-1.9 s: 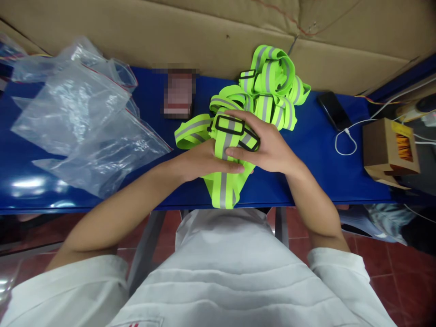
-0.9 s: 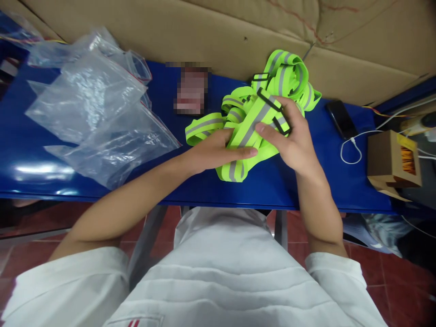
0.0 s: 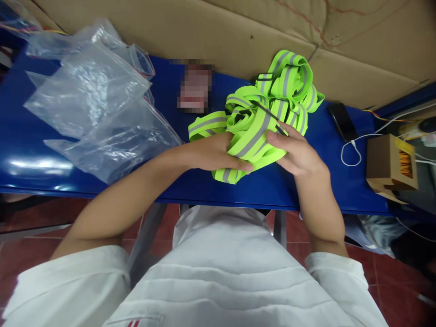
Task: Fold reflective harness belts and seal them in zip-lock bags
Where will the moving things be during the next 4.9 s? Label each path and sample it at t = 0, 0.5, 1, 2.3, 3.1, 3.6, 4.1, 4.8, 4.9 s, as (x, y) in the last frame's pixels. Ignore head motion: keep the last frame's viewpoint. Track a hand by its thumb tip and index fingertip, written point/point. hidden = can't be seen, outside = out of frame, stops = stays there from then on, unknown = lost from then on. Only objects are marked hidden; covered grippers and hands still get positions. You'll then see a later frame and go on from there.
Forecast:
neon green reflective harness belt: (252, 141) (265, 124) (270, 126) (256, 138) (259, 125) (255, 118) (255, 129) (250, 136) (249, 138)
left hand: (253, 169)/(254, 158) (247, 167)/(250, 149) (250, 161)/(251, 168) (256, 175)/(253, 168) (258, 153)/(249, 156) (260, 150)/(263, 123) (256, 154)/(252, 142) (252, 150)/(239, 139) (253, 160)/(241, 144)
right hand: (264, 134)/(251, 116) (292, 101)/(269, 108) (301, 96)/(276, 102) (266, 118)/(251, 112) (251, 133)/(249, 121) (265, 135)/(258, 100) (245, 137)/(266, 96) (245, 137)/(250, 115) (242, 145)/(246, 115)

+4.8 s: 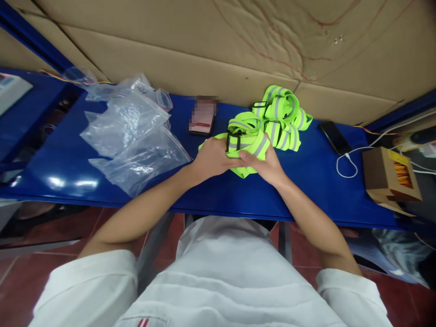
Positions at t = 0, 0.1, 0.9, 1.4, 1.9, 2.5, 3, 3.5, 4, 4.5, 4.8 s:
neon green reflective harness belt: (247, 152) (246, 153) (251, 167) (248, 172) (267, 171) (256, 185) (251, 186) (251, 186) (251, 191) (246, 180) (246, 176)
clear zip-lock bag: (142, 160) (142, 160) (160, 163) (169, 163) (219, 158) (218, 169) (215, 172) (215, 169) (215, 175) (214, 162) (209, 163)
left hand: (250, 164)/(238, 155) (250, 172)/(240, 159) (180, 182)/(177, 158) (193, 175)/(181, 134) (241, 182)/(260, 155) (244, 195)/(251, 163) (240, 197)/(253, 168) (240, 190)/(257, 166) (239, 200)/(258, 169) (235, 181)/(258, 167) (235, 182)/(253, 156)
right hand: (241, 153)/(246, 135) (239, 159)/(243, 135) (243, 175)/(247, 151) (241, 183)/(241, 156) (259, 185)/(259, 162) (248, 198)/(248, 181) (244, 200)/(242, 181) (241, 195)/(236, 169) (244, 185)/(242, 185) (240, 173)/(239, 166) (246, 173)/(242, 154)

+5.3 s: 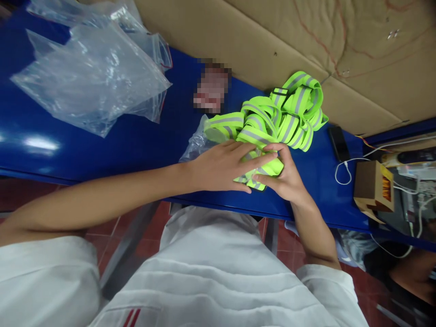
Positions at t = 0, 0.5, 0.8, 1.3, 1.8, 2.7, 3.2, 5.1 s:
neon green reflective harness belt: (260, 168) (260, 174) (263, 163) (257, 160) (253, 157) (241, 160) (219, 163) (218, 164)
clear zip-lock bag: (219, 153) (219, 160) (221, 147) (219, 147) (217, 143) (216, 153) (214, 160) (216, 164)
left hand: (247, 187)/(272, 155) (245, 189)/(280, 159) (247, 170)/(282, 165) (250, 167)/(288, 170) (246, 162)/(279, 139) (249, 176)/(277, 139) (247, 173)/(281, 151) unknown
right hand: (252, 176)/(264, 150) (254, 183)/(268, 156) (258, 166)/(269, 147) (254, 160)/(259, 146) (250, 174)/(258, 142) (255, 159)/(259, 151) (250, 180)/(241, 169) (244, 176)/(239, 159)

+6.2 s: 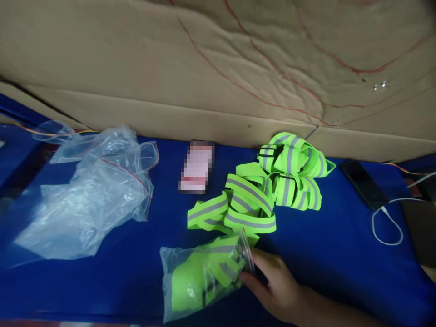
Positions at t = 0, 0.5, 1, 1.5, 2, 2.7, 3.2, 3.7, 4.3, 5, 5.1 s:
neon green reflective harness belt: (208, 275) (228, 253) (230, 251) (248, 269) (252, 262) (252, 265) (251, 273) (252, 287) (251, 298) stops
clear zip-lock bag: (206, 276) (227, 254) (230, 251) (248, 267) (253, 260) (251, 262) (251, 270) (252, 284) (251, 294) stops
right hand: (240, 278)/(229, 258) (262, 246)/(257, 239) (270, 241)/(263, 236) (266, 288)/(255, 255) (271, 243)/(270, 239) (282, 235)/(284, 239) (276, 243)/(280, 248) (267, 250)/(271, 253) (261, 255)/(266, 258) (259, 253)/(262, 252) (259, 254)/(263, 255)

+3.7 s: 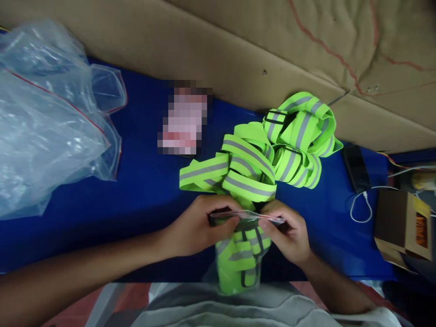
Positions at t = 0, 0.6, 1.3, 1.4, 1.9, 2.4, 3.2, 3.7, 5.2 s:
neon green reflective harness belt: (240, 255) (238, 265) (239, 264) (238, 264) (237, 267) (241, 263) (237, 263) (231, 259) (230, 253)
clear zip-lock bag: (240, 253) (238, 261) (239, 262) (238, 261) (237, 264) (241, 260) (237, 260) (231, 256) (230, 250)
left hand: (240, 221)/(244, 222) (246, 225)/(245, 232) (246, 223)/(249, 223) (246, 224)/(248, 222) (240, 223)/(244, 219) (233, 218)/(239, 217) (208, 219)/(209, 224) (215, 217)/(217, 217) (223, 218)/(221, 219)
right hand: (259, 222)/(263, 225) (252, 226)/(257, 230) (250, 224)/(253, 224) (250, 225)/(254, 226) (252, 223)/(255, 222) (255, 221)/(258, 223) (266, 220)/(266, 221) (266, 220)/(265, 220) (259, 220)/(261, 218)

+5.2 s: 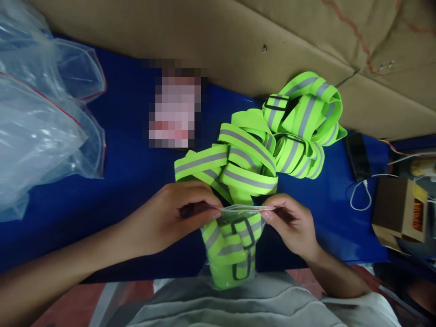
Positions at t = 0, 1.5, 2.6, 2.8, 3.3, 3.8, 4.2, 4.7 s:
neon green reflective harness belt: (232, 249) (231, 254) (234, 261) (236, 266) (238, 262) (240, 263) (236, 273) (233, 280)
clear zip-lock bag: (232, 246) (231, 251) (234, 258) (236, 263) (238, 259) (240, 261) (236, 270) (233, 277)
left hand: (223, 213)/(221, 214) (222, 235)/(231, 206) (226, 229)/(230, 224) (230, 234)/(232, 227) (227, 224)/(222, 228) (230, 224)/(229, 227) (234, 234)/(228, 237) (240, 242)/(233, 241)
right hand: (260, 213)/(263, 212) (264, 212)/(263, 212) (259, 226)/(262, 226) (252, 224)/(256, 226) (257, 223)/(258, 223) (253, 226)/(257, 230) (245, 232)/(248, 233) (244, 235)/(244, 240)

